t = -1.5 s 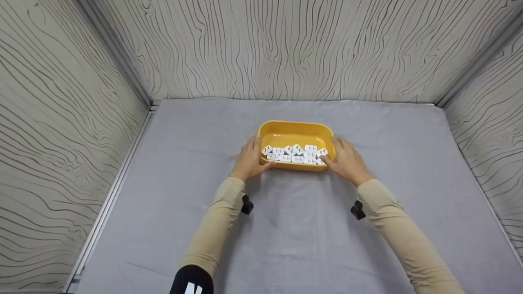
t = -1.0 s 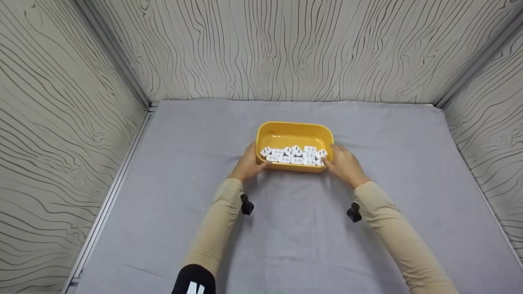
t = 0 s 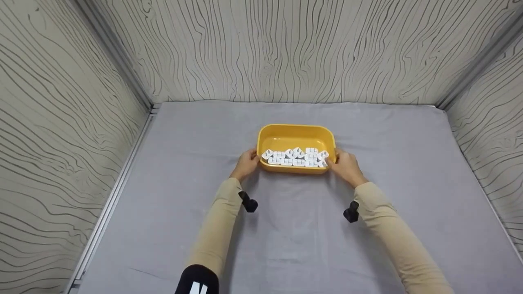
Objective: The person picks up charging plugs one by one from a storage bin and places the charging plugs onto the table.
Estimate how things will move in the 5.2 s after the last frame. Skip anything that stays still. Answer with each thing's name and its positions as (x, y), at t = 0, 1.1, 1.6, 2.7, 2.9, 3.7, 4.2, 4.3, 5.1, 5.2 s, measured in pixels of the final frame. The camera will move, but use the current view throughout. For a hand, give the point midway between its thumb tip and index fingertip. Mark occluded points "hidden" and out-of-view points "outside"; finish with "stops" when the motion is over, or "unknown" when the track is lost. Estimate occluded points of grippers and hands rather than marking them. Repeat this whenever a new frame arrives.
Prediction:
white charging plug: (324, 155) (320, 154) hidden (320, 153) (321, 155) (322, 156) (323, 155) (322, 155) (305, 163) (300, 166)
right hand: (335, 164) (327, 164) (328, 167) (328, 162) (328, 162) (328, 163) (331, 165) (330, 166) (313, 175) (309, 178)

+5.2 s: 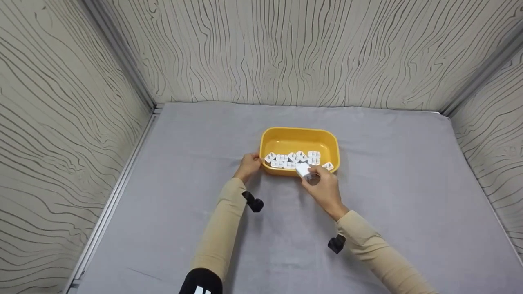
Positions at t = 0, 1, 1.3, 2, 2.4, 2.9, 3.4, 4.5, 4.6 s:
white charging plug: (303, 170) (287, 184) (284, 184) (276, 186) (273, 183) (273, 181) stops
right hand: (312, 182) (295, 196) (292, 196) (283, 196) (280, 194) (279, 192) (277, 192) stops

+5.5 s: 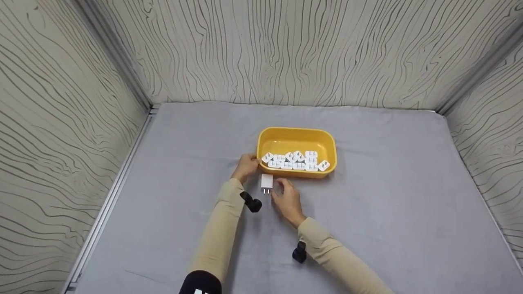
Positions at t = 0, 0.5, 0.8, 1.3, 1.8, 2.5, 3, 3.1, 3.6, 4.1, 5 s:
right hand: (280, 194) (291, 203) (297, 203) (305, 200) (318, 187) (330, 171) (328, 168) (329, 169) (328, 170) stops

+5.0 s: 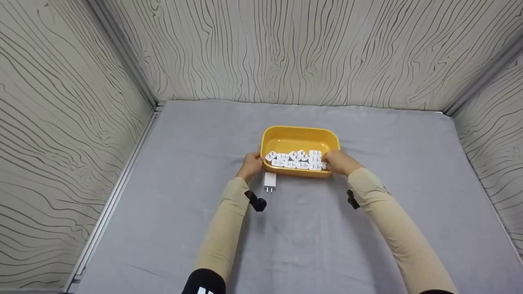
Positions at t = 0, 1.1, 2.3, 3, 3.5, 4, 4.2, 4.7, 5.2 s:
white charging plug: (324, 166) (325, 160) (327, 163) (326, 163) (318, 165) (301, 178) (294, 185) (285, 184) (283, 184)
right hand: (333, 174) (334, 167) (335, 171) (335, 172) (326, 174) (309, 186) (302, 192) (293, 194) (292, 193)

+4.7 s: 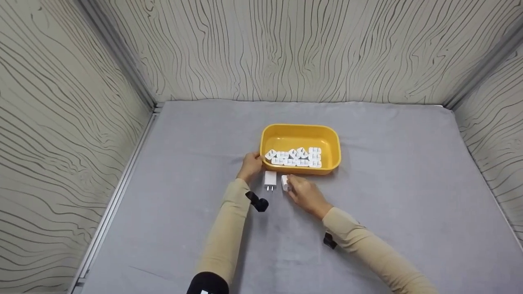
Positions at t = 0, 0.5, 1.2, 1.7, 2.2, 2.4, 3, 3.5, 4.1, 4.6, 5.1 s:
right hand: (294, 192) (292, 191) (289, 188) (291, 193) (290, 193) (288, 192) (291, 196) (301, 195) (314, 187) (323, 170) (328, 164)

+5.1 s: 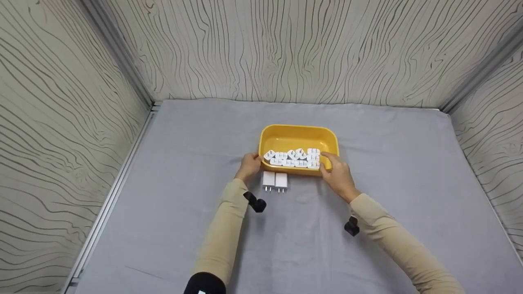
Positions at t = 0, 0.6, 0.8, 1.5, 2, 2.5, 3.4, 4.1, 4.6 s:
right hand: (327, 165) (326, 159) (324, 156) (320, 156) (317, 155) (318, 159) (320, 155) (325, 155) (326, 159)

